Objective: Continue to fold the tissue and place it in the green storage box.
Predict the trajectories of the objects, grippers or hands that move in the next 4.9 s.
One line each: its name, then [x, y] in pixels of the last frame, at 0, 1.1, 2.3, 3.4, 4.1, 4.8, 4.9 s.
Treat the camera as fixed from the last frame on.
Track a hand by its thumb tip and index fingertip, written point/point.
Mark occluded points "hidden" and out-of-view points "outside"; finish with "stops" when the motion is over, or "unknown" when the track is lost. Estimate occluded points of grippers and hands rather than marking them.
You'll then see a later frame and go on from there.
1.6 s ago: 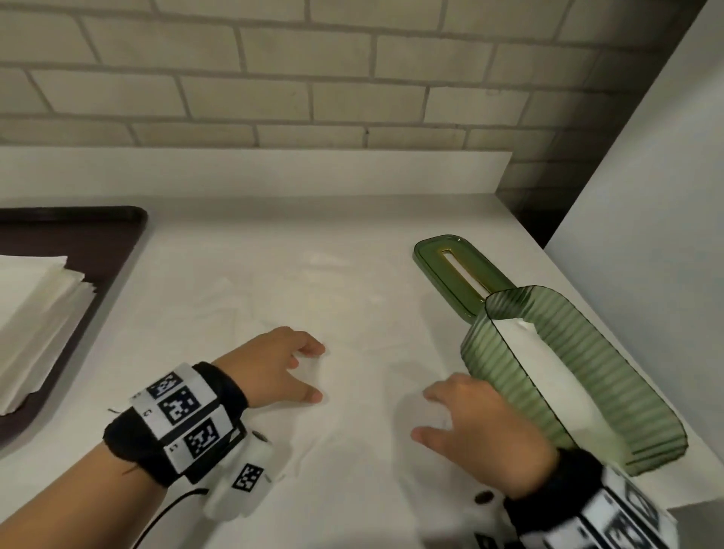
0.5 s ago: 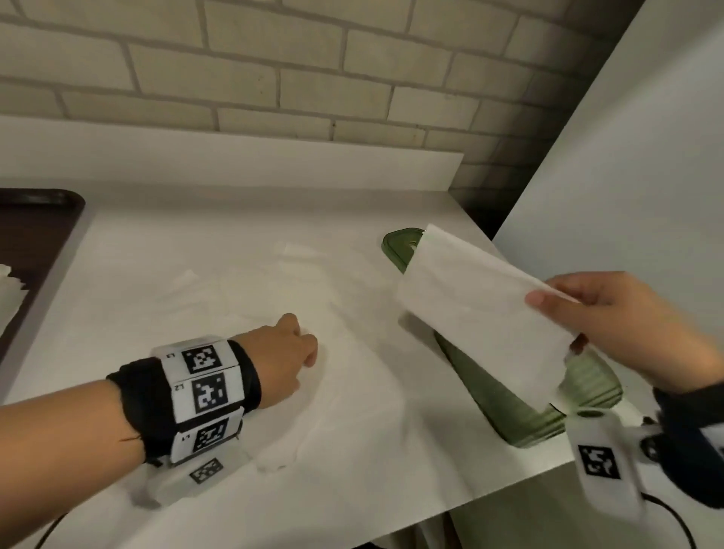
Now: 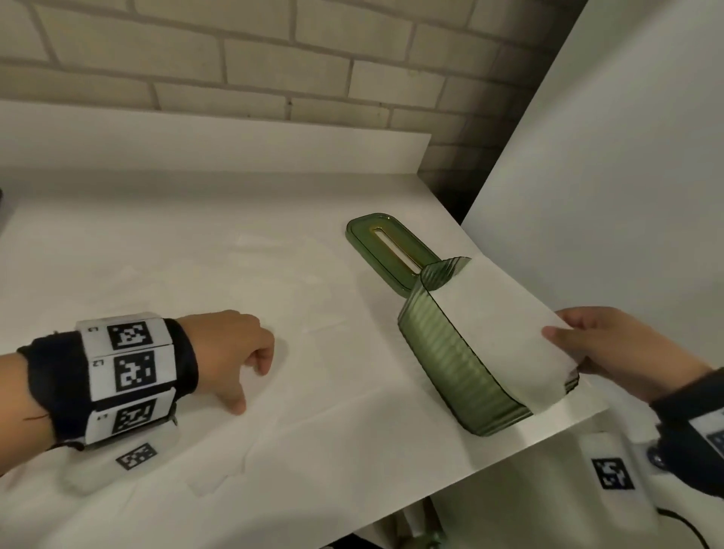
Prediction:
white folded tissue: [503, 331] [482, 322] [512, 363] hidden hidden hidden hidden
white folded tissue: hidden [324, 262] [484, 251] [476, 327] [456, 318] [428, 348] [428, 348]
white folded tissue: hidden hidden hidden hidden [201, 388] [198, 314] [217, 283]
left hand: [256, 403]/[271, 370] [319, 209]/[335, 206] [446, 241]/[450, 240] [227, 389]/[252, 337] [214, 366]/[216, 323] [237, 269]/[229, 266] [230, 234]/[235, 231]
right hand: [546, 333]/[531, 338] [524, 357]/[509, 345] [518, 263]/[491, 269] [478, 340]/[476, 296] [483, 366]/[440, 333] [317, 400]/[327, 328] [284, 383]/[310, 297]

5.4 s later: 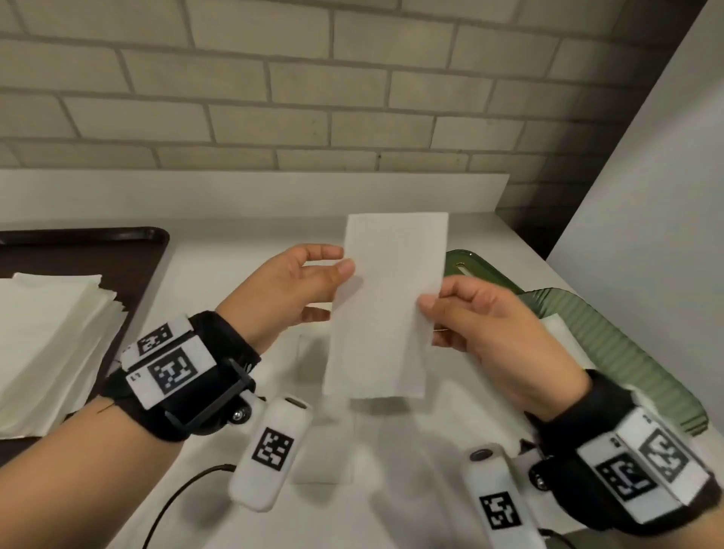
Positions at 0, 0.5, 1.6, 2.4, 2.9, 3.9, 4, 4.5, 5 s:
white folded tissue: [387, 303] [631, 319] [591, 374] [700, 417] hidden hidden hidden hidden hidden
white folded tissue: hidden [237, 410] [330, 400] [562, 335] [639, 338] [587, 371] [587, 372] [629, 374] [629, 374]
white folded tissue: hidden hidden hidden hidden [307, 416] [379, 366] [401, 353] [480, 300] [602, 305]
left hand: [352, 262]/[350, 253] [266, 386]/[270, 322] [338, 315]/[331, 311] [514, 223]/[517, 219] [324, 375]/[325, 344] [396, 301]/[366, 296] [411, 282]/[378, 278] [446, 216]/[434, 221] [530, 210]/[531, 219]
right hand: [421, 306]/[411, 307] [638, 299]/[612, 280] [602, 381]/[571, 329] [580, 324]/[534, 293] [655, 331]/[617, 310] [601, 370]/[563, 332] [600, 372]/[564, 330] [625, 359]/[596, 340] [618, 301]/[584, 281]

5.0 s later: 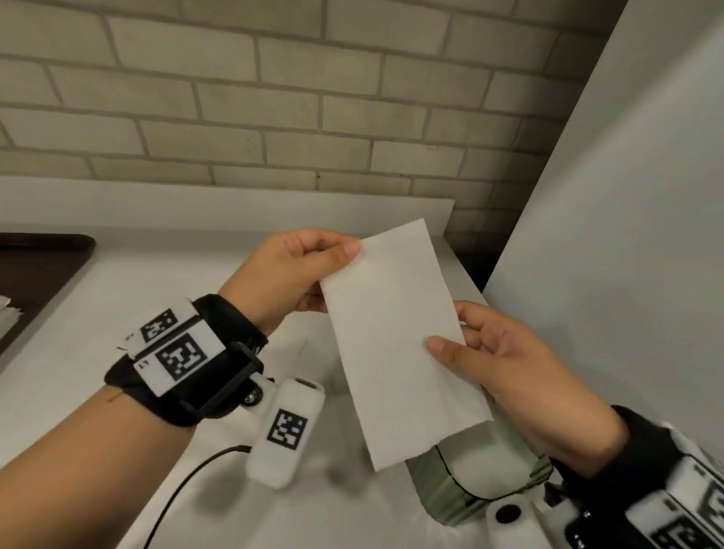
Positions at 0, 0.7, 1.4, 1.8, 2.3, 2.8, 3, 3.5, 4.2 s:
white folded tissue: [402, 345] [461, 396] [458, 408] [460, 392] [451, 408] [439, 396] [438, 391] [443, 398] hidden
white folded tissue: hidden hidden hidden hidden hidden hidden hidden [269, 329] [304, 264]
left hand: [358, 243]/[367, 252] [247, 359]/[244, 340] [247, 368]/[232, 345] [253, 377]/[232, 337] [253, 376]/[236, 333] [266, 376]/[249, 321] [267, 375]/[277, 332] [272, 340]/[284, 311] [268, 210]/[279, 215]
right hand: [431, 341]/[414, 318] [487, 389]/[477, 346] [472, 392]/[440, 350] [500, 399]/[463, 362] [439, 450]/[418, 362] [437, 480]/[406, 389] [436, 481]/[406, 388] [428, 453]/[415, 374] [288, 342]/[326, 251]

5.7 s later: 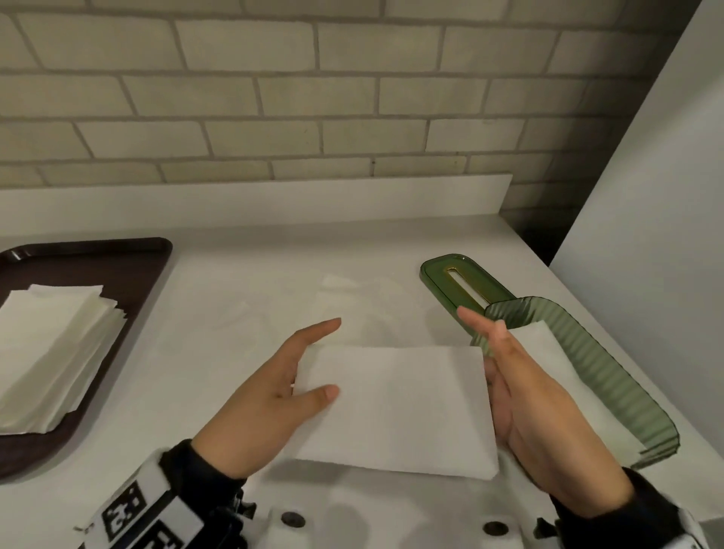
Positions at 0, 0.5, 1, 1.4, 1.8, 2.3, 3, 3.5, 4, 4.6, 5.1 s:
white folded tissue: [396, 410] [541, 359] [563, 394] [573, 395] [578, 389] [559, 401] [562, 390] [522, 357] stops
left hand: [339, 387]/[345, 325] [497, 304]/[502, 251] [513, 321]/[550, 314] [525, 336]/[543, 325] [577, 427]/[563, 368] [523, 416]/[546, 360] [510, 345]/[526, 332] [523, 276]/[533, 265] [325, 362]/[325, 340] [278, 421]/[294, 349] [274, 417]/[295, 350]
right hand: [495, 323]/[459, 303] [570, 409]/[587, 348] [586, 433]/[580, 407] [613, 440]/[643, 481] [578, 437]/[570, 403] [565, 437]/[552, 394] [584, 441]/[546, 449] [658, 371]/[618, 370] [469, 384]/[453, 372] [366, 358]/[384, 347] [305, 328]/[352, 325]

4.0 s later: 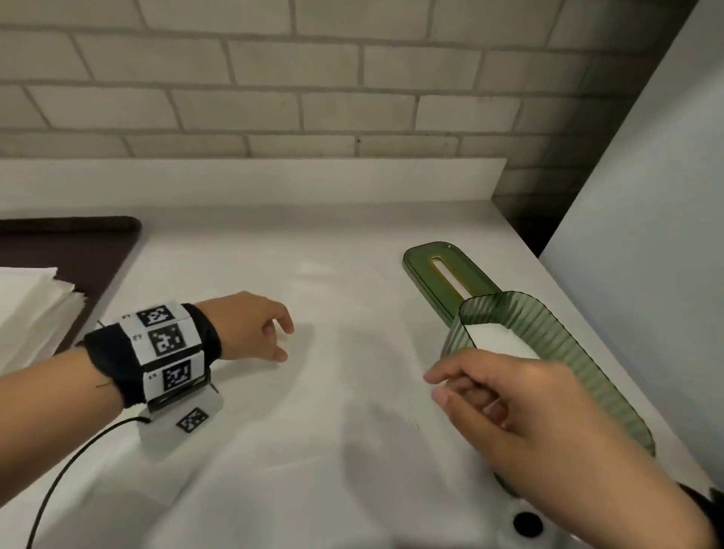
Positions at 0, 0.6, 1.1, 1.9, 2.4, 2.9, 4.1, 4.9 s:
white folded tissue: hidden [291, 330] [291, 330] [269, 283] [335, 278] [474, 338] [538, 387] [554, 403]
left hand: [292, 356]/[294, 332] [239, 417]/[262, 340] [236, 412]/[263, 341] [215, 327]/[209, 277] [261, 216]/[300, 245] [421, 255]/[425, 275] [528, 324]/[531, 315] [546, 397]/[541, 346]
right hand: [427, 395]/[412, 380] [336, 353]/[357, 340] [274, 318]/[326, 315] [298, 225]/[289, 220] [438, 245]/[421, 261] [576, 333]/[592, 361] [565, 423]/[546, 384] [566, 421]/[542, 379]

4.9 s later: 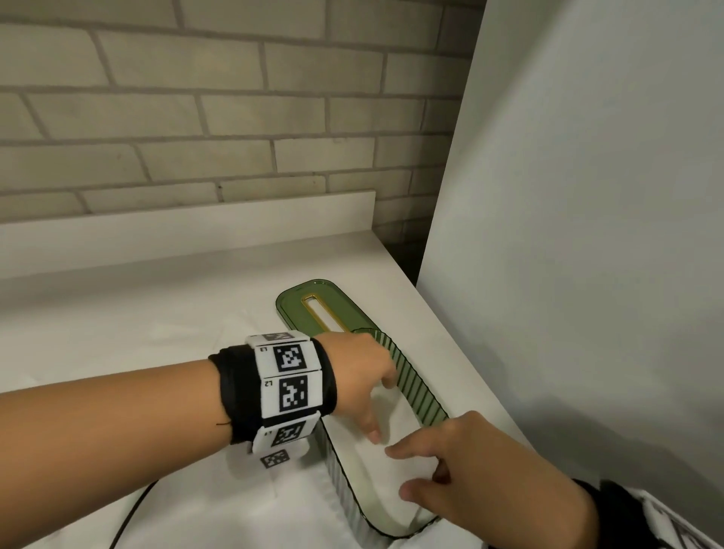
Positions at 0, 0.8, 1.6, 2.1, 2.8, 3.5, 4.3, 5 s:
white folded tissue: [385, 447] [378, 442] [276, 414] [276, 414] [276, 414] [276, 414] [276, 414] hidden
white folded tissue: hidden hidden hidden [91, 465] [91, 465] [141, 440] [262, 440] [375, 421]
left hand: [388, 438]/[392, 380] [346, 375]/[364, 368] outside outside outside [98, 451]/[139, 417] [171, 402]/[173, 425] [355, 361]/[375, 325]
right hand: [388, 468]/[372, 424] [363, 546]/[427, 546] [197, 485]/[161, 492] [173, 446]/[236, 379] [208, 430]/[246, 380] [162, 368]/[190, 268] [364, 364]/[307, 398] [408, 458]/[405, 404]

